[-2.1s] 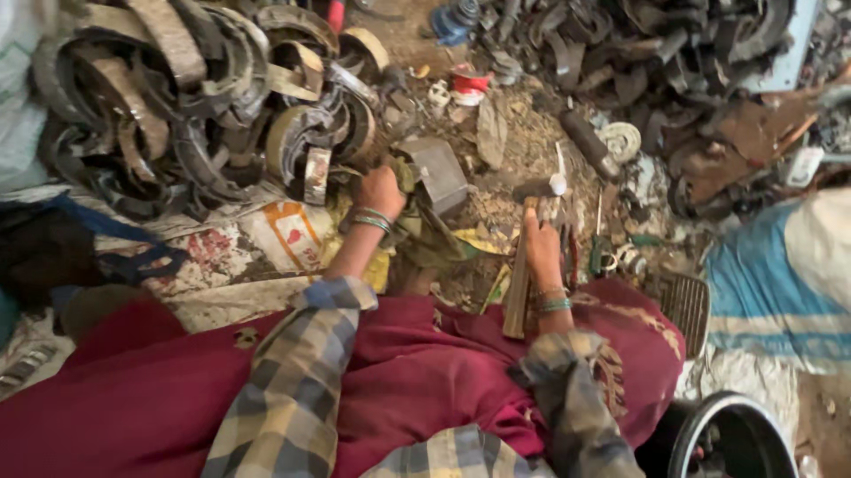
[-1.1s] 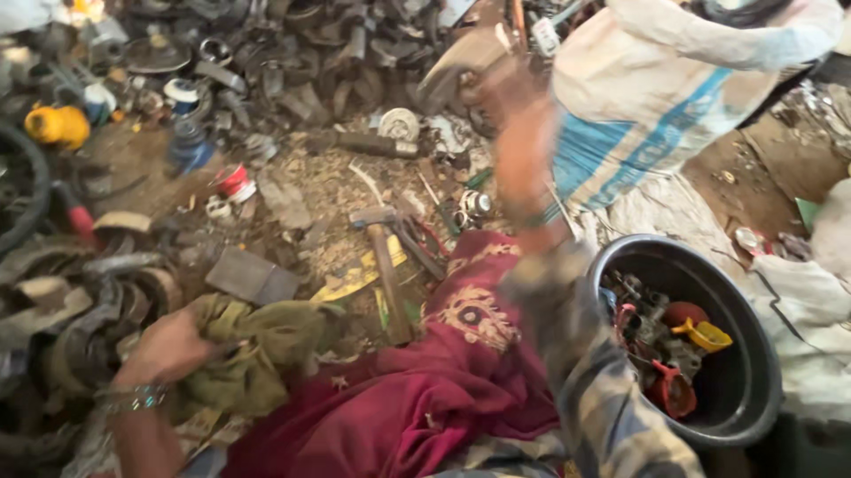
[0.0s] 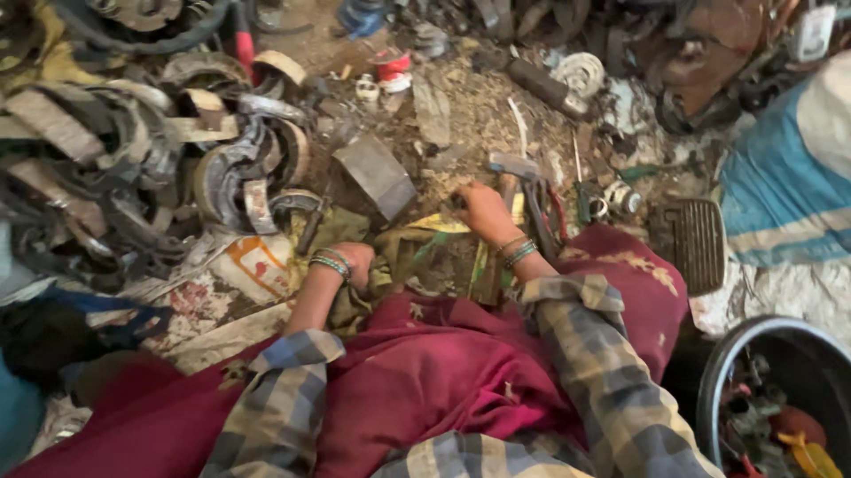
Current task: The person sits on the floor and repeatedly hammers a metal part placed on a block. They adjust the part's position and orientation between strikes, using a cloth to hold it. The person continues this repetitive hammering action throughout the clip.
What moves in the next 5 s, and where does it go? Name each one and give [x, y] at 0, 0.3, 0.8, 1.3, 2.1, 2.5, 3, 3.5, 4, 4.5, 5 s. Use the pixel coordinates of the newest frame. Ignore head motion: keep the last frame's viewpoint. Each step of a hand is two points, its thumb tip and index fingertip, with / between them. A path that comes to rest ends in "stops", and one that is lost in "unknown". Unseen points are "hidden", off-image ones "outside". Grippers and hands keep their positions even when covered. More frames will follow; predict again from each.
olive green cloth: [352, 263] [351, 262] [367, 256] [382, 279] [383, 267] [361, 273] [428, 218] [441, 223] [210, 167] [179, 165] [216, 167]
grey metal block: [374, 178] [374, 178] [374, 178] [374, 178] [374, 178] [374, 178] [374, 178] [374, 178] [374, 178] [372, 182] [403, 172]
curved metal brake shoe: [215, 175] [215, 175] [215, 175] [215, 175] [381, 177] [451, 192] [462, 181] [441, 173] [152, 81] [120, 80] [184, 83]
small dark scrap fragment: [457, 200] [463, 211] [270, 72] hidden hidden hidden hidden hidden hidden hidden hidden
left hand: [357, 286]/[357, 273] [374, 282]/[374, 274] [386, 290]/[386, 282] [393, 292]/[391, 283] [388, 288]/[385, 279] [366, 283]/[363, 267] [437, 223]/[434, 192] [443, 216]/[430, 188] [199, 151]/[164, 135] [174, 147]/[138, 143] [219, 151]/[180, 130]
right hand: [459, 215]/[459, 198] [456, 223]/[460, 213] [256, 92]/[245, 56] [231, 205]/[177, 176] [355, 200]/[360, 169] [473, 193]/[467, 180] [471, 194]/[458, 194] [445, 219]/[429, 220] [405, 233]/[422, 188] [364, 201]/[369, 152] [385, 187]/[427, 158]

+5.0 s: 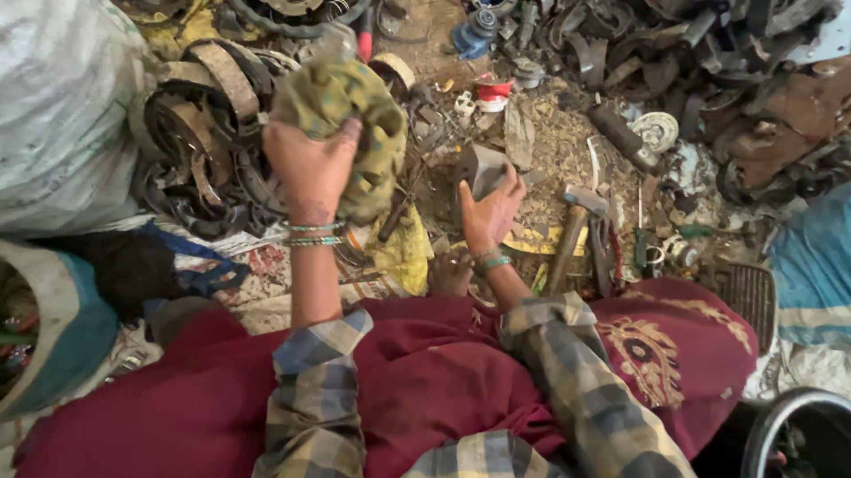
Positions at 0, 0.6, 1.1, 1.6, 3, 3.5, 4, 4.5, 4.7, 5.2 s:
wooden-handled hammer: [572, 235] [572, 235] [572, 235] [572, 235] [570, 224] [570, 235] [590, 221] stops
olive green cloth: [348, 130] [394, 141] [418, 176] [413, 168] [407, 188] [409, 198] [401, 206] [412, 209] [407, 208] [397, 219]
grey metal block: [481, 174] [481, 153] [487, 162] [477, 164] [474, 164] [474, 164] [479, 165] [473, 171] [463, 154] [464, 177]
curved metal brake shoe: [326, 53] [353, 104] [443, 130] [436, 121] [449, 155] [452, 156] [454, 156] [453, 178] [447, 164] [431, 173]
left hand: [356, 115]/[329, 91] [401, 140]/[384, 113] [432, 172]/[425, 136] [426, 168]/[417, 139] [443, 173]/[432, 157] [438, 182]/[426, 173] [432, 181]/[426, 172] [429, 197]/[423, 189] [435, 193]/[422, 187] [421, 188]/[407, 183]
right hand: [461, 185]/[510, 164] [459, 158]/[469, 119] [460, 150]/[468, 115] [463, 132]/[485, 120] [532, 241]/[550, 249] [547, 251]/[578, 251] [478, 199]/[519, 157] [469, 211]/[507, 162] [471, 178]/[498, 130] [461, 207]/[501, 154]

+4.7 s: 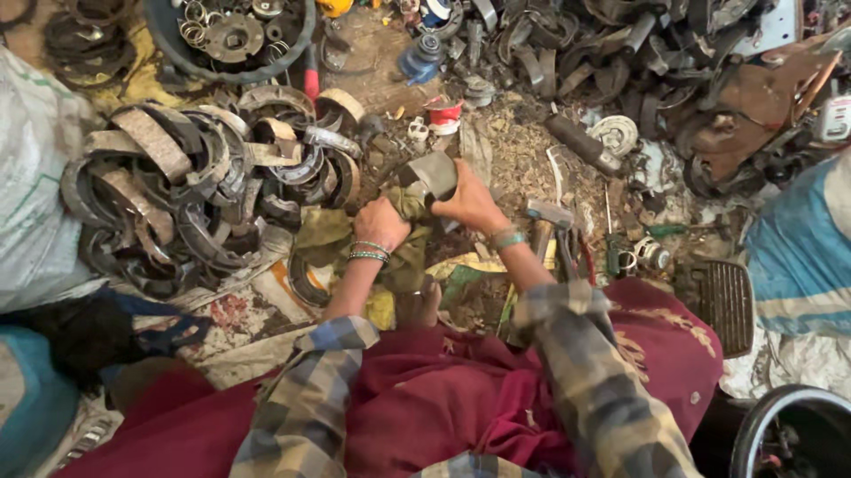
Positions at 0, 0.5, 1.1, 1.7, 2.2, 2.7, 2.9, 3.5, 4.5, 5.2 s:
wooden-handled hammer: [541, 242] [541, 242] [541, 242] [541, 242] [541, 242] [539, 255] [543, 255] [464, 247] [438, 242] [446, 245]
grey metal block: [428, 183] [430, 206] [440, 193] [437, 206] [436, 211] stops
curved metal brake shoe: [414, 194] [398, 205] [384, 192] [415, 200] [417, 216] stops
left hand: [404, 224]/[391, 219] [389, 221]/[376, 217] [366, 216]/[355, 208] [397, 228]/[381, 220] [404, 238]/[389, 227] [401, 236]/[390, 228] [396, 233]/[391, 227] [401, 235]/[397, 224] stops
right hand: [435, 208]/[457, 158] [428, 238]/[460, 183] [453, 221]/[471, 164] [430, 242]/[467, 195] [435, 253]/[470, 192] [523, 272]/[547, 272] [536, 247]/[531, 252] [465, 273]/[491, 248] [448, 237]/[471, 218] [455, 245]/[473, 226]

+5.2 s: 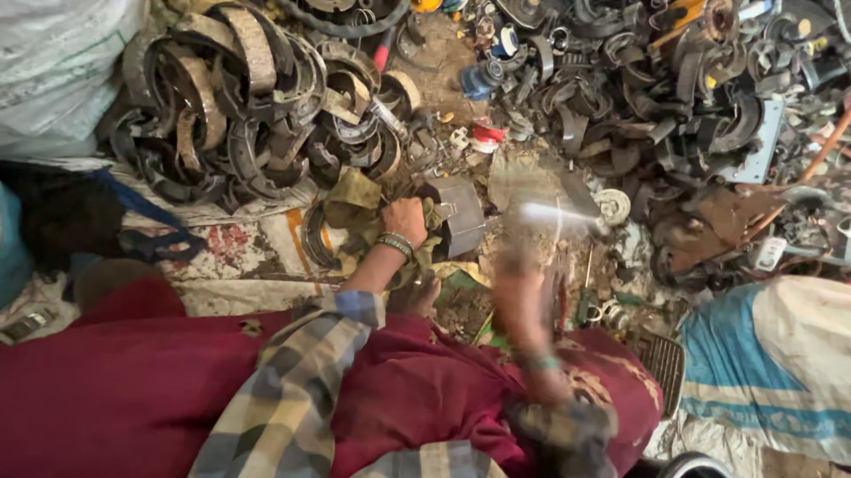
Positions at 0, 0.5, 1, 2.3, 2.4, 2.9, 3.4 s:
wooden-handled hammer: [521, 239] [761, 243] [573, 236] [488, 238] [532, 241] [694, 226] [539, 254]
right hand: [490, 248]/[510, 237] [725, 216]/[753, 212] [543, 257]/[554, 262] [481, 257]/[504, 252] [506, 262]/[521, 266] [545, 228]/[562, 226] [518, 259]/[524, 269]

